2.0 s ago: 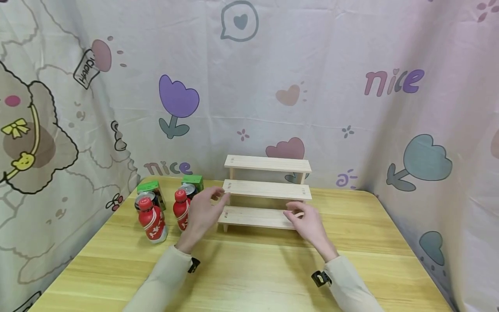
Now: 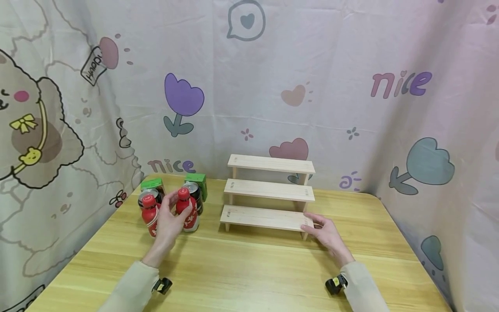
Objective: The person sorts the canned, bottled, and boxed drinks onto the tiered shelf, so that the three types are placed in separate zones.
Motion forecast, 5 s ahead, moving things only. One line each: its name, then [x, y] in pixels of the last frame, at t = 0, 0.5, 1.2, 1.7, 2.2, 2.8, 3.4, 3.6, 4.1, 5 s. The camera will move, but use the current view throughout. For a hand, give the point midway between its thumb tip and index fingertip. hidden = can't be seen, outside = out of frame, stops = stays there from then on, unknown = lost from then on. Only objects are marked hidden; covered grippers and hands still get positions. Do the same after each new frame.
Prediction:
red and white drink bottle: [187, 211] [187, 210] [194, 207] [200, 199] [212, 194] [214, 187] [221, 176] [225, 174] [239, 166] [263, 151]
left hand: [174, 199] [177, 204] [181, 198] [186, 189] [200, 183] [204, 174] [213, 163] [216, 160] [231, 153] [257, 142]

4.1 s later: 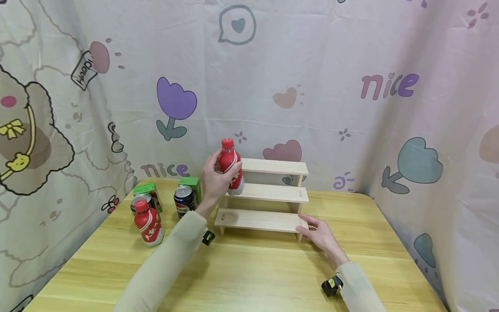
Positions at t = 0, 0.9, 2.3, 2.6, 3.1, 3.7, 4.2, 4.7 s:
red and white drink bottle: [231, 167] [255, 153] [274, 146] [277, 145] [280, 146] stops
left hand: [224, 156] [250, 144] [271, 136] [274, 136] [275, 145] [277, 146] [278, 147] [273, 146]

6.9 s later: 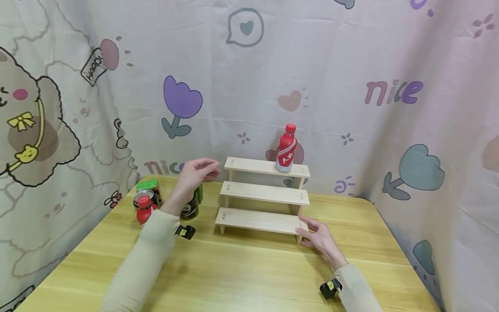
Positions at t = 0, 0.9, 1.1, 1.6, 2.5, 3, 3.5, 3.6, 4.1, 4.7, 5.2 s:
red and white drink bottle: [146, 215] [146, 215] [146, 215] [146, 215] [146, 215] [146, 215] [152, 221] [151, 221] [151, 221] [153, 212] [164, 202]
left hand: [210, 165] [179, 172] [173, 175] [154, 178] [134, 196] [135, 203] [139, 213] [139, 214] [142, 214] [140, 199] [152, 190]

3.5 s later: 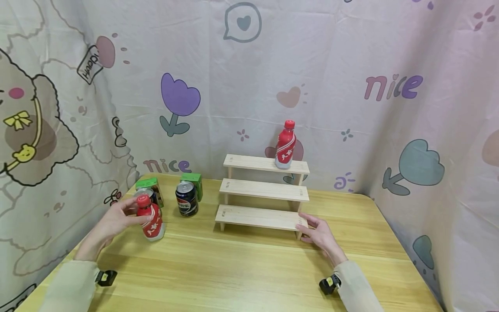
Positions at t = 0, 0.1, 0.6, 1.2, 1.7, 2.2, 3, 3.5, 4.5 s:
red and white drink bottle: [150, 219] [150, 219] [150, 219] [152, 211] [162, 200] [172, 190] [188, 185] [201, 178] [217, 165]
left hand: [139, 211] [139, 213] [141, 213] [139, 198] [151, 188] [158, 179] [176, 171] [189, 166] [208, 153]

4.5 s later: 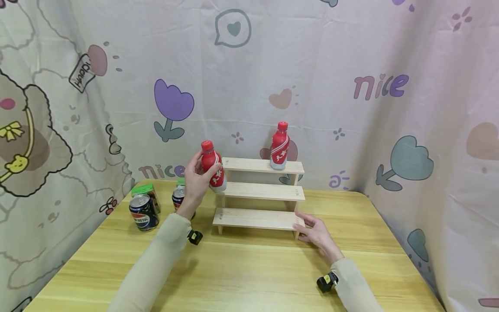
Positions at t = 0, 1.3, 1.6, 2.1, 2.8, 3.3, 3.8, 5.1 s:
red and white drink bottle: [213, 167] [234, 152] [237, 149] [246, 145] stops
left hand: [204, 157] [225, 141] [230, 138] [240, 134] [244, 133] [244, 133] [243, 133] [236, 135]

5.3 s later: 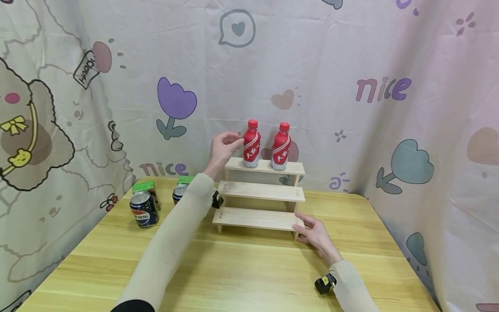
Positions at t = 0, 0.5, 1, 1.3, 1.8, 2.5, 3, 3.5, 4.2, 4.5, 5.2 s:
black Pepsi can: [179, 195] [179, 195] [179, 195] [179, 195] [179, 195] [179, 195] [179, 195] [188, 200] stops
left hand: [233, 138] [222, 145] unknown

